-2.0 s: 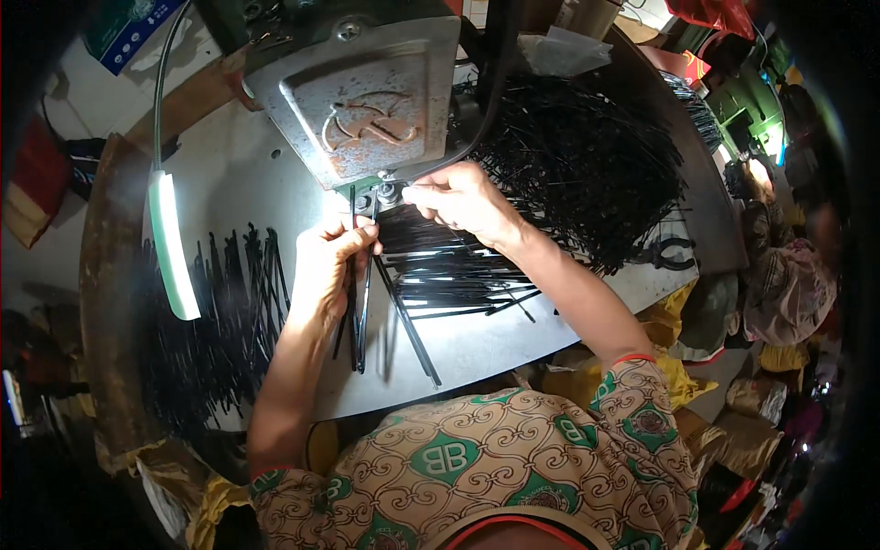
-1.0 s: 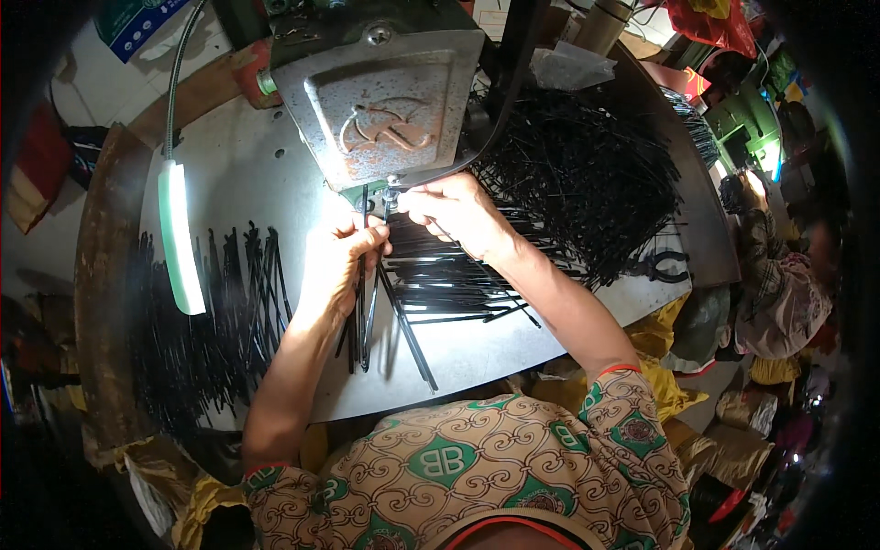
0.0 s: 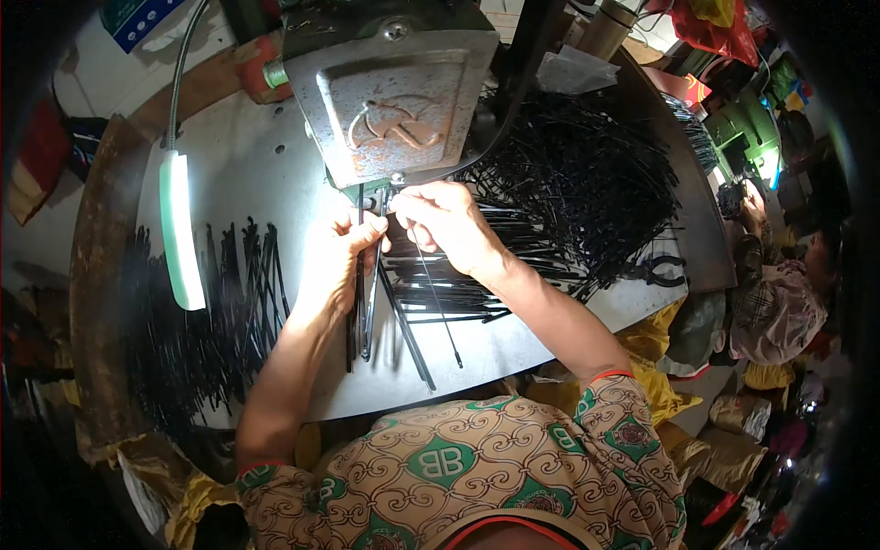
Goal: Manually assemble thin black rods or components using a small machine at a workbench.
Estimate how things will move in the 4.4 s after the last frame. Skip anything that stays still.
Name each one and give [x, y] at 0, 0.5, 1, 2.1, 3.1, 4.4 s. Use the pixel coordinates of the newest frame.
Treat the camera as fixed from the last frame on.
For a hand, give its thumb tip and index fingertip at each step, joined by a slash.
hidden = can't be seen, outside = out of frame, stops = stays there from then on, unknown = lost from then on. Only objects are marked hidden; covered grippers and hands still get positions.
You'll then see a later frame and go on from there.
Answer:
black hinged umbrella rib assembly: [366, 279] [378, 280] [373, 281] [354, 265] [351, 266] [279, 278]
thin black wire rod: [435, 293] [421, 294] [402, 296] hidden hidden hidden
short black strut: hidden hidden hidden [499, 185] [497, 208] [446, 198]
left hand: [385, 219]/[382, 225] [393, 217]/[385, 223] [387, 217]/[368, 214] [398, 248]/[401, 242] [414, 246]/[415, 236] [368, 237]/[375, 244]
right hand: [400, 202]/[404, 220] [400, 200]/[401, 218] [469, 185]/[464, 188] [521, 195]/[513, 188] [492, 178]/[484, 185] [450, 178]/[440, 178]

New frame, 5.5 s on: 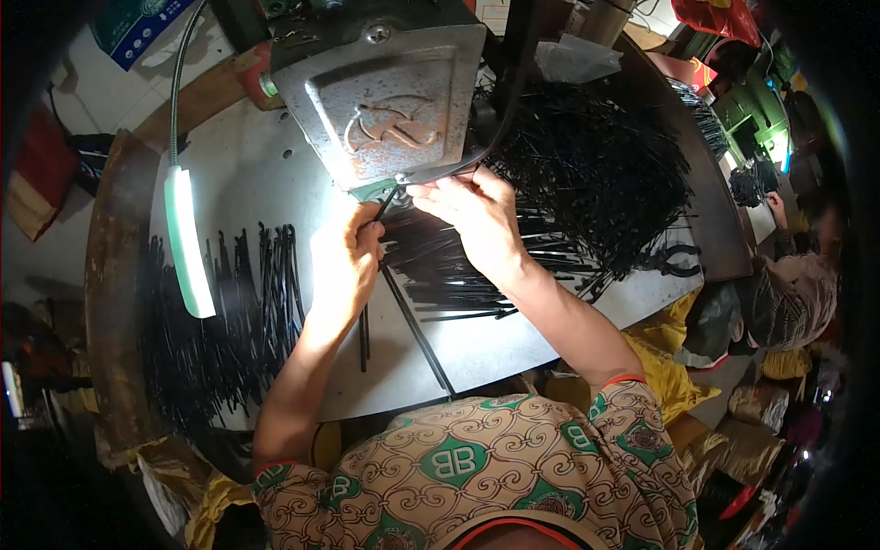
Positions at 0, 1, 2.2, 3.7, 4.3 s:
black hinged umbrella rib assembly: [364, 289] [368, 283] [368, 225] [400, 250] [367, 202]
short black strut: [437, 192] [438, 199] [444, 234] [416, 222] hidden
left hand: [375, 227]/[380, 210] [400, 225]/[395, 219] [368, 238]/[367, 212] [402, 272]/[402, 277] [361, 190]/[376, 198]
right hand: [448, 176]/[436, 176] [450, 182]/[438, 184] [425, 199]/[433, 220] [415, 211]/[411, 223] [456, 168]/[435, 163]

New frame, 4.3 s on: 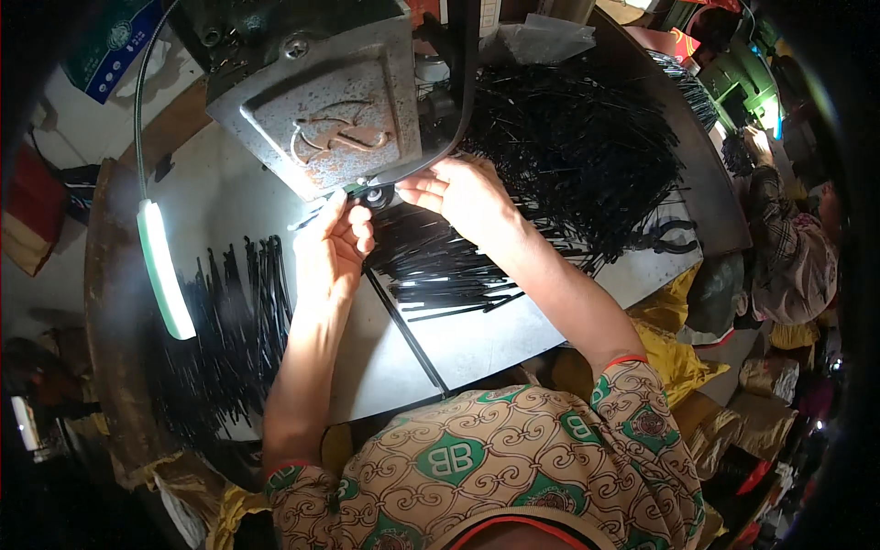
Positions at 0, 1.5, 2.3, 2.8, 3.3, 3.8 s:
black hinged umbrella rib assembly: [344, 206] [397, 256] [361, 286] [362, 286] [366, 286] [372, 281]
thin black wire rod: hidden hidden [475, 254] [475, 259] [442, 288] [417, 290]
left hand: [337, 195]/[353, 202] [348, 211]/[355, 210] [368, 231]/[366, 221] [371, 225]/[371, 222] [372, 229]/[365, 234] [375, 216]/[363, 221]
right hand: [430, 163]/[408, 160] [548, 169]/[547, 162] [393, 193]/[402, 212] [391, 196]/[397, 211] [389, 207]/[390, 219] [382, 202]/[384, 218]

